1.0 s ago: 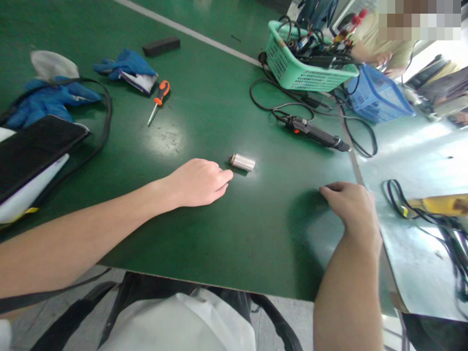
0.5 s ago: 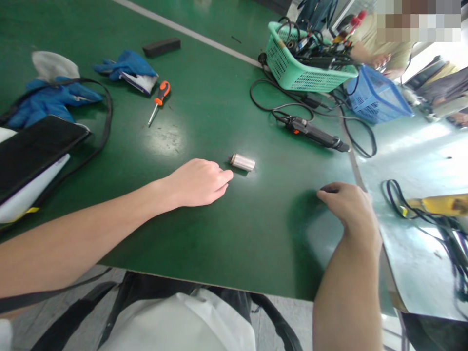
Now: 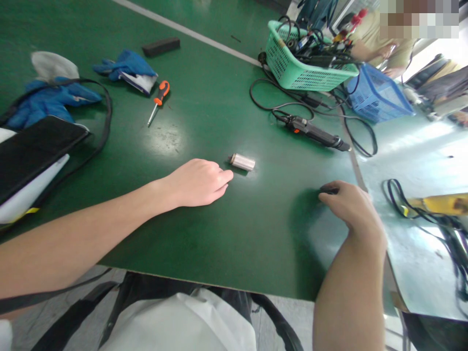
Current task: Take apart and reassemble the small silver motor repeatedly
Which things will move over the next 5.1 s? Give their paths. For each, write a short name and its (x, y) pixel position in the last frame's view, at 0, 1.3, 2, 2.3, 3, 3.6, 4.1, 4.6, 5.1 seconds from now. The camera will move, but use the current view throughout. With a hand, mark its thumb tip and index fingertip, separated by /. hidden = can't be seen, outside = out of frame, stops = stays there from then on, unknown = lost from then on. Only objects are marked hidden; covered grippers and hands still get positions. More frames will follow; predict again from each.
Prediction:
long silver cylindrical motor: (242, 163) (240, 161) (242, 182) (242, 188) stops
short silver motor with black end: (331, 191) (340, 197) stops
right hand: (322, 195)/(321, 192) (239, 169)/(238, 156) (239, 190)/(238, 178) (233, 192)/(233, 185) stops

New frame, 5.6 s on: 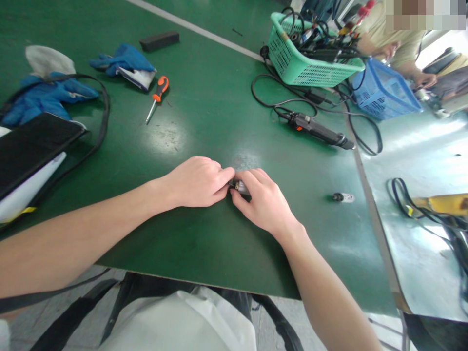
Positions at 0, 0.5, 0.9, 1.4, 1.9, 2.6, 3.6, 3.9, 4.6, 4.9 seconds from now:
long silver cylindrical motor: (241, 188) (241, 188) (240, 188) (242, 187) (245, 186) (245, 186) (246, 186) (245, 186) (246, 176) (288, 168)
right hand: (236, 190)/(233, 187) (234, 191)/(233, 187) (233, 190)/(233, 188) (236, 192)/(235, 185) (242, 193)/(239, 183) (242, 191)/(238, 181) (242, 192)/(238, 182) (242, 193)/(235, 180) (254, 190)/(237, 187) (292, 172)/(278, 163)

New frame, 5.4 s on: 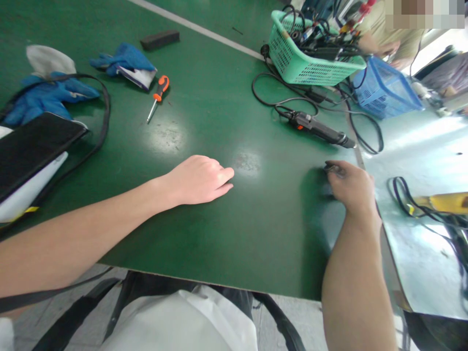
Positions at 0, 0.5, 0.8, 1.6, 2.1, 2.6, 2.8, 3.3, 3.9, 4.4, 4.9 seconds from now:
long silver cylindrical motor: (334, 169) (340, 171) (344, 173) (238, 171) (243, 169) (243, 167) stops
short silver motor with black end: (344, 197) (344, 197) (344, 197) (344, 197) (344, 197) (258, 203) (258, 206) (249, 184) (242, 185) stops
left hand: (228, 185)/(220, 181) (227, 182)/(220, 181) (227, 182)/(220, 182) (225, 175)/(223, 169) (228, 174)/(229, 164) (228, 172)/(226, 162) (228, 172)/(226, 162) (226, 171)/(226, 161) (224, 172)/(228, 160) (230, 185)/(229, 178) (232, 186)/(222, 185)
right hand: (331, 173)/(327, 164) (338, 168)/(359, 165) (333, 169)/(337, 168) (234, 177)/(229, 163) (257, 172)/(254, 164) (263, 204)/(249, 199) (263, 210)/(249, 200) (258, 192)/(235, 181) (249, 190)/(236, 184) stops

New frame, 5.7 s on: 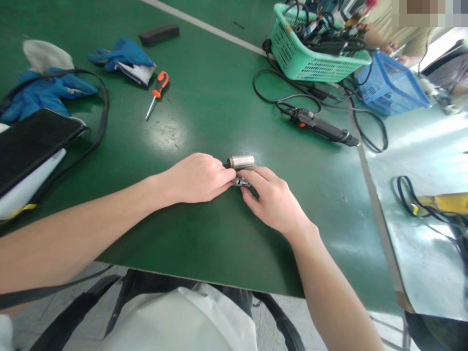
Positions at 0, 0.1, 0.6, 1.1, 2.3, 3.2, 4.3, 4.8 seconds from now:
left hand: (232, 182)/(224, 181) (232, 182)/(223, 181) (229, 183)/(218, 182) (233, 201)/(230, 181) (230, 188)/(230, 181) (226, 182)/(222, 181) stops
right hand: (247, 188)/(233, 178) (246, 187)/(232, 177) (240, 191)/(238, 178) (249, 182)/(244, 175) (266, 165)/(262, 148) (244, 188)/(240, 179) stops

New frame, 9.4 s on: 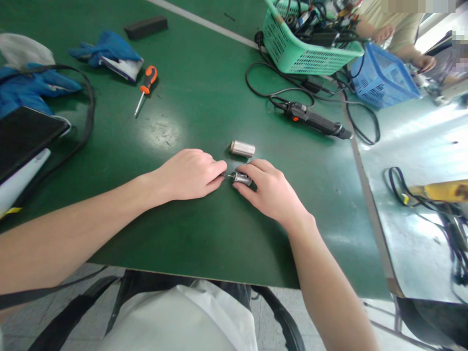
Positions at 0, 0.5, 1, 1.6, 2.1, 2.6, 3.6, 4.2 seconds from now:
long silver cylindrical motor: (243, 149) (243, 149) (243, 149) (243, 149) (243, 149) (241, 158) (239, 179) (239, 179)
short silver motor with black end: (241, 177) (241, 178) (292, 174) (332, 171) (332, 173) stops
right hand: (238, 184)/(235, 175) (237, 184)/(234, 176) (238, 184)/(225, 177) (327, 175)/(322, 171) (312, 162)/(314, 146) (243, 166)/(235, 152) (236, 185)/(230, 176) (234, 186)/(230, 177)

